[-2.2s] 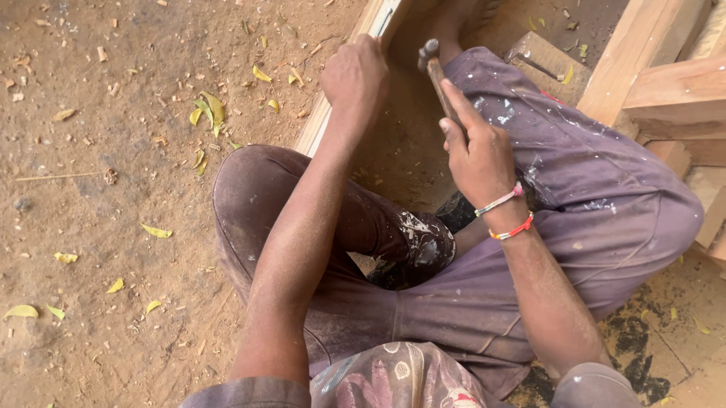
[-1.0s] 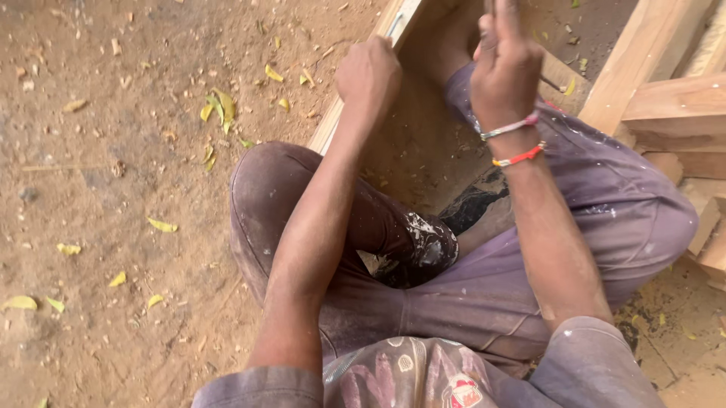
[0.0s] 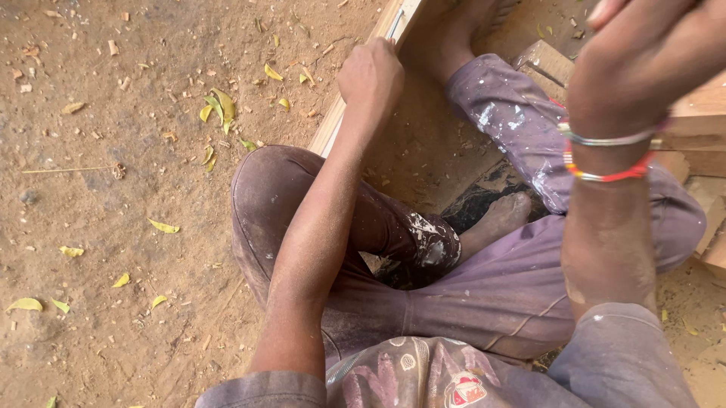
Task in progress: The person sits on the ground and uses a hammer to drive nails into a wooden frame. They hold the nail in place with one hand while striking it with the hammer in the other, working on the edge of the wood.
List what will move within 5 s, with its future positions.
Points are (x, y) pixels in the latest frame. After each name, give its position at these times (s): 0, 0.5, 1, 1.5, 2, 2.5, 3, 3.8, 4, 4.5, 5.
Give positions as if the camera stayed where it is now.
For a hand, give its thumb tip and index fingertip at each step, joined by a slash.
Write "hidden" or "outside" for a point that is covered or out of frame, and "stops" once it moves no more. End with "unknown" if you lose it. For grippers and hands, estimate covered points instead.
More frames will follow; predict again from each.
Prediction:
hammer with wooden handle: hidden hidden hidden (442, 23) (493, 29) (467, 37) (437, 35) (484, 43) (497, 45) (533, 50) (472, 55)
metal nail: (396, 25) (398, 25) (391, 23) (390, 26) (385, 29) (385, 26) (383, 30) (384, 33) (382, 37) (386, 37) (383, 48)
left hand: (386, 45)/(383, 59) (385, 45)/(386, 56) (386, 38)/(380, 57) (387, 35)/(382, 54) (387, 48)/(376, 58) (367, 56)/(363, 56) (368, 57)/(363, 59) (372, 56)/(370, 58) (370, 59)/(369, 59) (373, 64)/(370, 63) (372, 59)/(364, 62)
right hand: outside outside/(510, 29) outside/(535, 12) (446, 35)/(443, 45) (496, 40)/(495, 17) (470, 65)/(482, 16) (444, 71)/(452, 21) (475, 28)/(467, 38) (466, 38)/(455, 40) (532, 70)/(542, 27) (474, 92)/(486, 52)

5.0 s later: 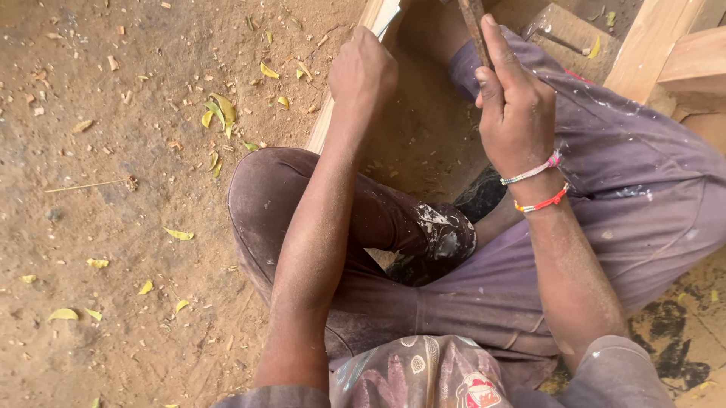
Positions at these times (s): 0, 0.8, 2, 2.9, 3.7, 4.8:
hammer with wooden handle: (474, 28) (431, 40) hidden (420, 21) (531, 0) outside
metal nail: (382, 31) (381, 16) (381, 18) (375, 20) (367, 10) outside
left hand: (371, 43)/(364, 48) (366, 41)/(366, 40) (370, 41)/(365, 41) (364, 40)/(365, 34) (360, 28)/(351, 37) (365, 5)/(361, 21)
right hand: (480, 69)/(489, 23) (437, 76)/(440, 25) outside/(502, 14) (436, 46)/(434, 4) outside/(516, 3) outside

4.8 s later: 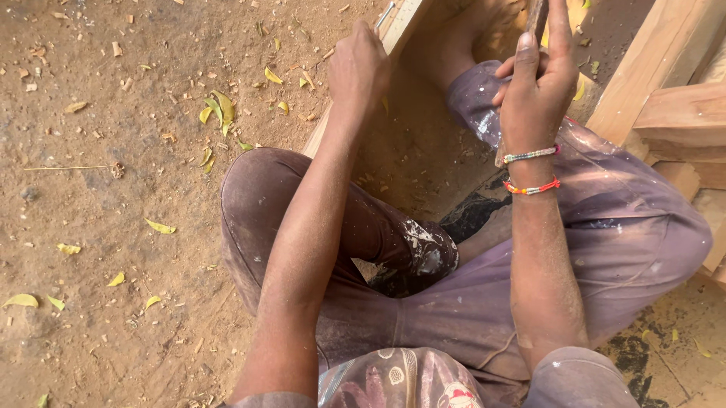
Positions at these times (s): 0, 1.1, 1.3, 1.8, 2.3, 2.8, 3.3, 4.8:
hammer with wooden handle: (537, 23) (458, 37) (432, 36) (431, 36) hidden hidden hidden hidden
metal nail: (385, 16) (385, 32) (386, 34) (386, 34) (380, 33) (375, 43) (380, 46) hidden
left hand: (373, 28)/(367, 41) (373, 51)/(368, 58) (371, 56)/(370, 55) (369, 52)/(368, 49) (370, 53)/(365, 51) (366, 50)/(364, 46) (365, 69)/(366, 61) (368, 71)/(371, 63)
right hand: (527, 40)/outside (453, 60)/(469, 19) (436, 67)/(444, 19) (438, 51)/(433, 47) (542, 41)/(523, 45) (486, 51)/(478, 64) (498, 53)/(489, 68) (439, 77)/(431, 73)

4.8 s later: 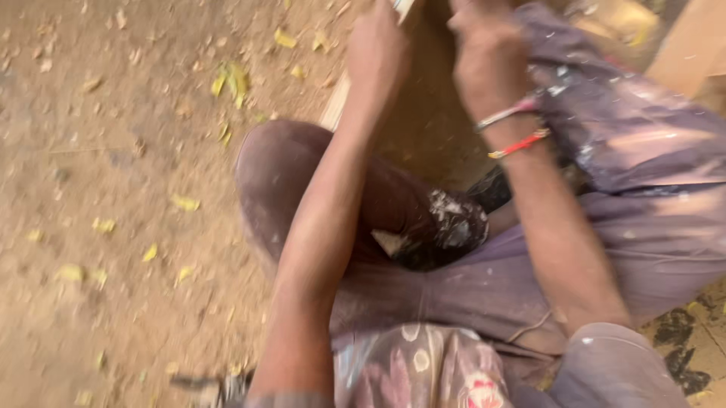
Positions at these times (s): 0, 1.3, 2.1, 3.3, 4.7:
left hand: (387, 24)/(391, 16) (386, 37)/(388, 40) (393, 31)/(394, 33) (391, 39)/(390, 43) (386, 31)/(384, 37)
right hand: (469, 25)/(461, 21) (547, 7)/(542, 30) (467, 43)/(465, 28) unknown

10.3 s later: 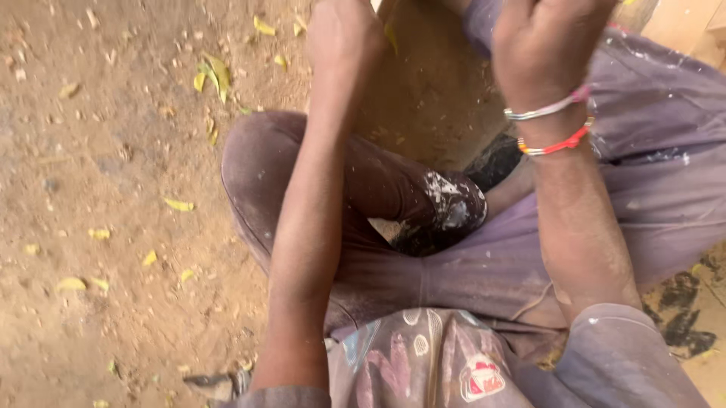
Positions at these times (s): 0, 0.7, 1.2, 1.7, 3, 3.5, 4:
hammer with wooden handle: hidden (455, 8) outside outside (463, 0) (441, 8) hidden
left hand: (359, 13)/(359, 14) outside/(337, 10) outside/(355, 2) (368, 18)/(365, 13) (351, 1)/outside (354, 7)/(357, 5) (361, 6)/(361, 10)
right hand: outside/(534, 10) (451, 63)/(470, 4) (426, 17)/outside (423, 36)/outside (457, 6)/outside (435, 26)/outside outside

